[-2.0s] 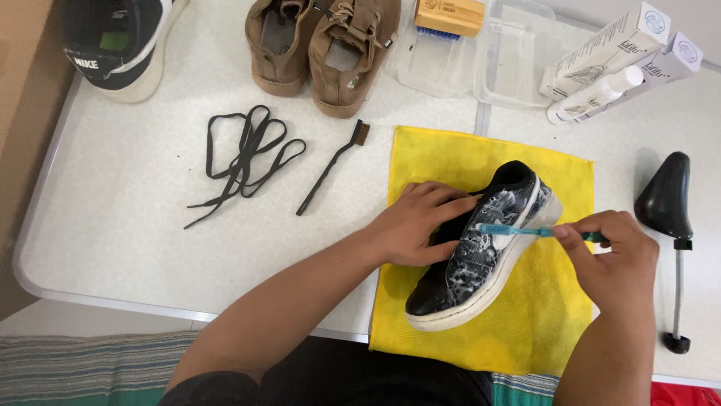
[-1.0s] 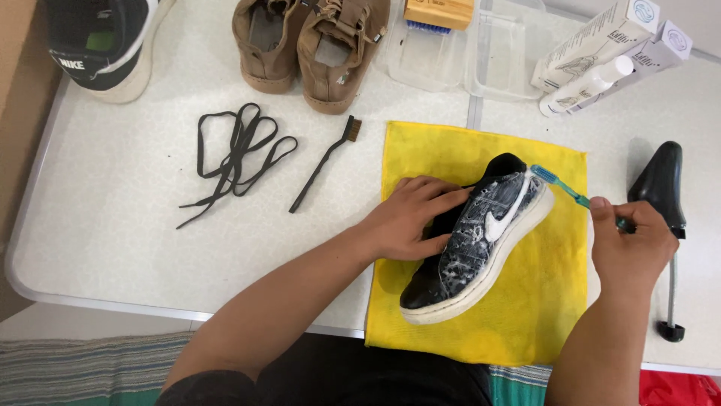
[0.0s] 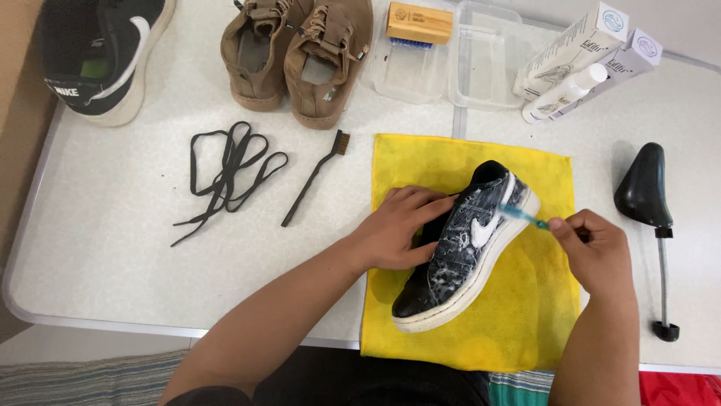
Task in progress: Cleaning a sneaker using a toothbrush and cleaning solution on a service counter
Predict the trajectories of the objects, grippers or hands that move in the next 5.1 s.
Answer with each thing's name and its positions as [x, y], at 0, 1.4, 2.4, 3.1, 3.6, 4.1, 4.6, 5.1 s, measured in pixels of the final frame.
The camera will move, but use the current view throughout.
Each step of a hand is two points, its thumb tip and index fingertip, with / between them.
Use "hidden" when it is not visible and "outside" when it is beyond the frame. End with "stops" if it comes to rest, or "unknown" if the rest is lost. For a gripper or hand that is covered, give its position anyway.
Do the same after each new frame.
black sneaker with white swoosh and soap foam: [467, 249] [467, 245] [460, 229] [429, 252] stops
teal toothbrush: [542, 224] [527, 245] [578, 182] [566, 186] [482, 179] [503, 186] [493, 203] [501, 244]
left hand: [437, 244]/[455, 201] [435, 243]/[454, 199] [395, 294]/[390, 253] [409, 137]/[430, 142] [417, 132]/[441, 158] [423, 137]/[441, 156] [415, 135]/[436, 158] [415, 134]/[431, 150]
right hand: [556, 216]/[567, 241] [533, 253]/[540, 263] [590, 180]/[584, 188] [573, 182]/[565, 194] [493, 183]/[499, 184] [510, 190]/[513, 191] [503, 202]/[512, 203] [517, 231]/[529, 228]

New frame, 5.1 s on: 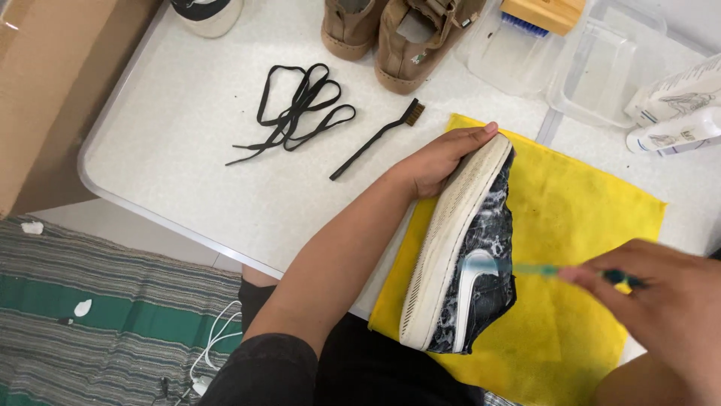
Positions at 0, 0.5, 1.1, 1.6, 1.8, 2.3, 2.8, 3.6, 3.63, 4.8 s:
black sneaker with white swoosh and soap foam: [464, 251] [465, 252] [463, 252] [450, 250] [448, 248] [450, 249] [460, 248] [467, 233] stops
teal toothbrush: [550, 271] [557, 277] [575, 212] [542, 246] [534, 228] [552, 230] [577, 261] [545, 204] [540, 220] [571, 269]
left hand: [495, 125]/[505, 148] [495, 127]/[507, 150] [495, 126]/[502, 151] [490, 119]/[495, 160] [489, 118]/[495, 160] [491, 119]/[498, 161] [497, 122]/[502, 156] [471, 106]/[476, 126] [472, 106]/[478, 124] [474, 110]/[482, 129]
right hand: [573, 262]/[589, 264] [577, 259]/[583, 259] [585, 216]/[592, 219] [551, 232]/[555, 238] [547, 223]/[555, 232] [558, 246]/[566, 253] [583, 274]/[589, 276] [568, 225]/[557, 211] [563, 235]/[549, 221] [607, 301]/[598, 271]

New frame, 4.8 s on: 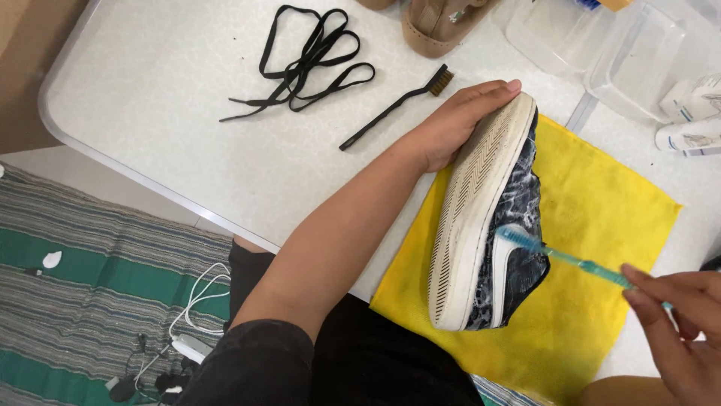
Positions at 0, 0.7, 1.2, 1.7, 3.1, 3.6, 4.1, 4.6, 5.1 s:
black sneaker with white swoosh and soap foam: [490, 220] [490, 206] [487, 206] [486, 208] [486, 206] [487, 212] [496, 215] [490, 217] [489, 215]
teal toothbrush: [588, 266] [553, 333] [580, 260] [586, 234] [569, 179] [560, 212] [557, 226] [571, 234] [574, 279]
left hand: [518, 84]/[519, 106] [507, 71]/[504, 96] [505, 74]/[502, 98] [504, 73]/[498, 100] [504, 69]/[512, 95] [510, 65]/[526, 107] [513, 70]/[524, 104] [506, 63]/[516, 108] [506, 60]/[511, 111]
right hand: [622, 302]/[618, 271] [603, 339]/[578, 317] [619, 290]/[602, 282] [626, 257]/[615, 234] [585, 189]/[581, 173] [589, 219]/[575, 201] [586, 237]/[571, 237] [599, 262]/[581, 244] [613, 300]/[598, 275]

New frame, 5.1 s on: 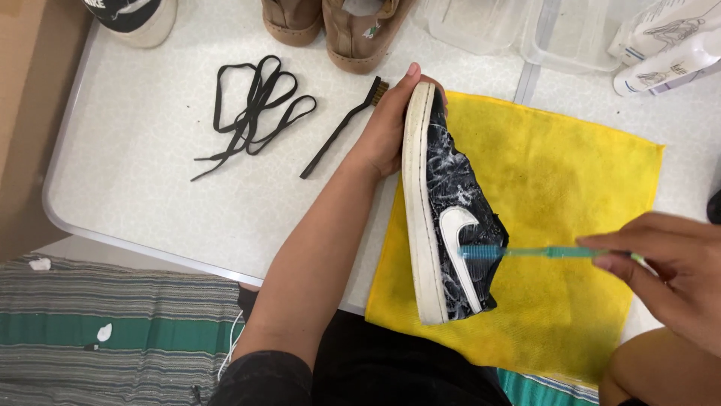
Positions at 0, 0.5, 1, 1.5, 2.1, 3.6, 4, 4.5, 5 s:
black sneaker with white swoosh and soap foam: [448, 209] [448, 209] [451, 205] [451, 202] [455, 208] [436, 213] stops
teal toothbrush: [554, 251] [540, 290] [532, 318] [538, 310] [539, 189] [534, 149] [508, 163] [493, 158] [482, 143]
left hand: [419, 63]/[442, 107] [417, 64]/[442, 108] [421, 68]/[425, 111] [422, 68]/[424, 107] [428, 66]/[432, 102] [417, 69]/[439, 106] [419, 70]/[444, 107] stops
right hand: [597, 264]/[577, 242] [595, 285]/[567, 263] [586, 321]/[555, 299] [595, 307]/[565, 285] [565, 190]/[550, 178] [552, 165]/[541, 150] [528, 170]/[517, 157] [511, 166]/[501, 157] [503, 159]/[492, 146]

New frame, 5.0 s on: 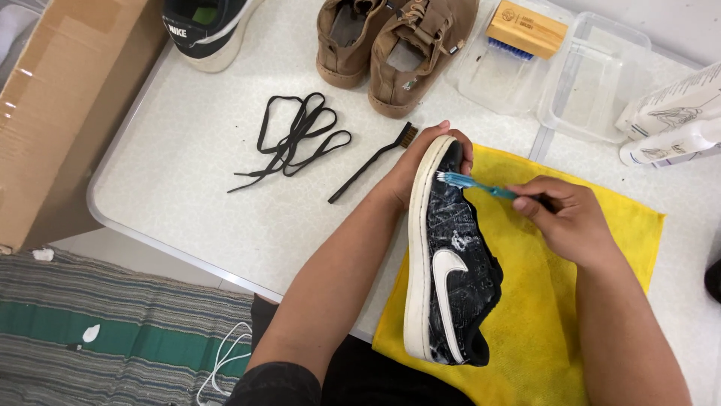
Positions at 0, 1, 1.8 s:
teal toothbrush: [497, 192] [539, 277] [539, 280]
right hand: [515, 209]/[506, 196] [571, 299]/[544, 268] [562, 310]/[547, 284]

